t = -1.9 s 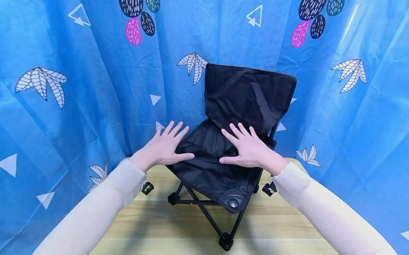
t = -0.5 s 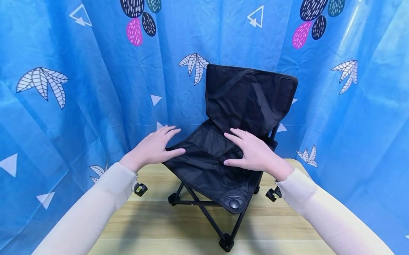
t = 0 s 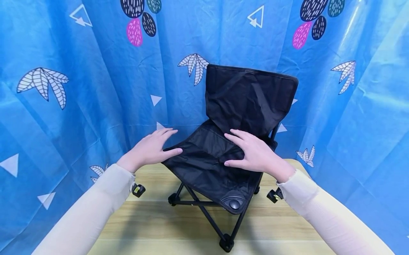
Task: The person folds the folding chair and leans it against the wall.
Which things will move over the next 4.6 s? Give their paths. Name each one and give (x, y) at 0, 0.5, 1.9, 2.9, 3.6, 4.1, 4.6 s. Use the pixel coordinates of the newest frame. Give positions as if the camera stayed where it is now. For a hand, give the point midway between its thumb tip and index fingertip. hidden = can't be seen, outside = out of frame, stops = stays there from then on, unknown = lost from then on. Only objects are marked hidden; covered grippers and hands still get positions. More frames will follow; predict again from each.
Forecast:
left hand: (176, 141) (173, 141) (161, 145) (162, 150) (163, 153) stops
right hand: (224, 149) (224, 150) (224, 161) (221, 176) (218, 188) (221, 194) (221, 201)

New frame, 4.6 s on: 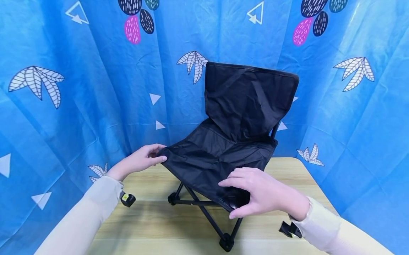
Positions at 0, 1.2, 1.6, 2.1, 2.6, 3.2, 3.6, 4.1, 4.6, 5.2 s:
left hand: (164, 154) (164, 153) (163, 155) (163, 155) (164, 155) (165, 152) (165, 151) (167, 149) (169, 147) (171, 145)
right hand: (221, 202) (226, 211) (226, 212) (227, 212) (227, 208) (224, 202) (224, 200) (223, 195) (224, 190) (224, 186)

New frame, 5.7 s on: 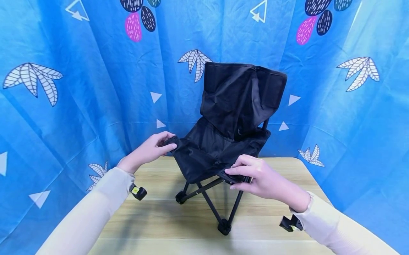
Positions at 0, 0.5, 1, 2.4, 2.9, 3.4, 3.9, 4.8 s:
left hand: (173, 142) (175, 141) (177, 140) (180, 137) (182, 137) (183, 137) (184, 135) (188, 136)
right hand: (225, 182) (224, 179) (224, 175) (221, 168) (222, 165) (223, 164) (222, 160) (222, 158)

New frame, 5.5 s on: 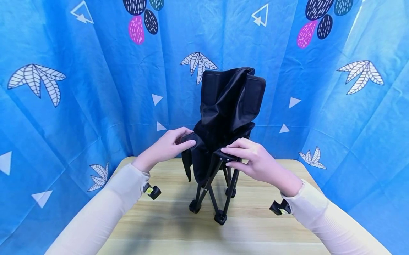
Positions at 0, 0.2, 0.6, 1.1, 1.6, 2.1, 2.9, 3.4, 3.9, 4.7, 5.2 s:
left hand: (192, 138) (192, 138) (193, 138) (196, 138) (198, 138) (200, 139) stops
right hand: (223, 159) (223, 158) (222, 158) (219, 158) (219, 155) (217, 154) (217, 153) (219, 153) (225, 152) stops

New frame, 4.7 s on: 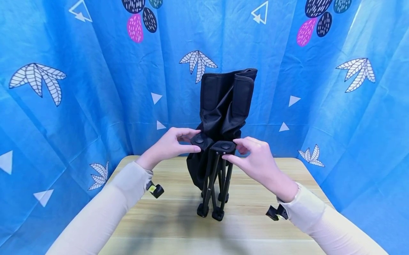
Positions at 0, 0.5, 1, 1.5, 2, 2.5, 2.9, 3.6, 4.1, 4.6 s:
left hand: (198, 140) (200, 140) (201, 141) (203, 142) (204, 142) (202, 142) (197, 143) (188, 148) (185, 157) (183, 166)
right hand: (225, 151) (225, 148) (223, 146) (224, 144) (226, 143) (229, 142) (230, 144) (237, 149) (238, 154) (238, 161)

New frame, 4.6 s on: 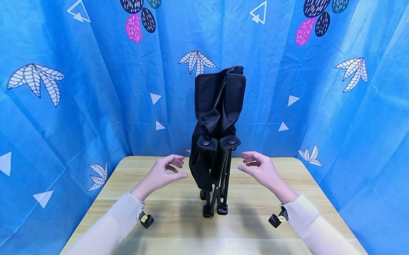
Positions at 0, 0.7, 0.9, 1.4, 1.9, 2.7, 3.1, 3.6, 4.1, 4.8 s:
left hand: (183, 167) (186, 179) (186, 181) (188, 189) (190, 195) (194, 201) (198, 203) (203, 205) (205, 207) (206, 203)
right hand: (238, 161) (238, 169) (237, 171) (237, 176) (235, 181) (232, 189) (230, 191) (226, 193) (221, 195) (222, 196)

